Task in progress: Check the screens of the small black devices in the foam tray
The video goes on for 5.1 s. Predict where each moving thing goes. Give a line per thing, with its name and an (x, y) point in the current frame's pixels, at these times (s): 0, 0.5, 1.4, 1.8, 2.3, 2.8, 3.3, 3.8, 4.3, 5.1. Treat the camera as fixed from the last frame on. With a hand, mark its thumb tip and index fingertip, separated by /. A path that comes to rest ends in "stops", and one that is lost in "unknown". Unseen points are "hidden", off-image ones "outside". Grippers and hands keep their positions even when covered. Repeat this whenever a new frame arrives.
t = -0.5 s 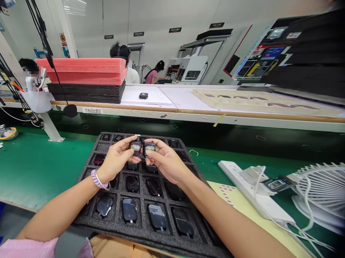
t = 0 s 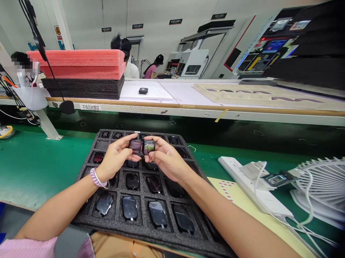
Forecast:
small black smartwatch body: (136, 145) (136, 146) (134, 147) (126, 141) (133, 97) (138, 92) (141, 95) (142, 100) (143, 103) hidden
small black smartwatch body: (149, 147) (150, 148) (149, 146) (151, 143) (163, 99) (165, 98) (164, 101) (164, 105) (163, 106) (215, 82)
left hand: (134, 151)/(137, 134) (135, 152)/(138, 135) (134, 154)/(136, 134) (132, 148)/(128, 128) (141, 109)/(136, 83) (145, 104)/(140, 78) (146, 108)/(143, 82) (147, 107)/(145, 88) (146, 109)/(147, 92) unknown
right hand: (149, 154)/(145, 140) (145, 151)/(145, 141) (150, 155)/(146, 138) (150, 153)/(149, 134) (163, 111)/(162, 88) (162, 108)/(163, 86) (164, 112)/(162, 90) (163, 111)/(161, 94) (161, 112)/(159, 96) (236, 72)/(209, 74)

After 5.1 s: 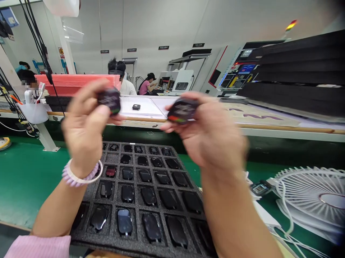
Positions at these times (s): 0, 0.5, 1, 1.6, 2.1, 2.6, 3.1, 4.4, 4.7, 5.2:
small black smartwatch body: hidden hidden (60, 127) (99, 154) stops
small black smartwatch body: (182, 111) (151, 125) (129, 135) (113, 157) (108, 158) (108, 158) (108, 158) hidden hidden hidden
small black smartwatch body: (142, 161) (142, 161) (142, 161) hidden hidden hidden (135, 162) stops

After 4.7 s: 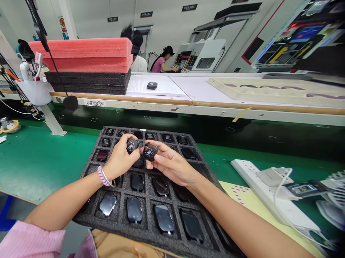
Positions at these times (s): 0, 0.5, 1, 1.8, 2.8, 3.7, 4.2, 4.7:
small black smartwatch body: (132, 145) (132, 146) (133, 146) (134, 147) (138, 146) (140, 148) (141, 148) (143, 150)
small black smartwatch body: (150, 152) (150, 152) (150, 153) (150, 154) (154, 148) (156, 150) stops
left hand: (138, 150)/(136, 140) (137, 150)/(136, 140) (141, 150)/(138, 141) (141, 151)/(138, 141) (140, 145)/(140, 135) (142, 152)/(142, 141) (140, 154)/(142, 141) (141, 147)/(145, 142)
right hand: (154, 156)/(145, 143) (154, 156)/(146, 143) (155, 158)/(147, 143) (155, 158)/(146, 144) (156, 150)/(151, 140) (154, 155)/(152, 142) (154, 155)/(152, 142) (157, 149)/(153, 142)

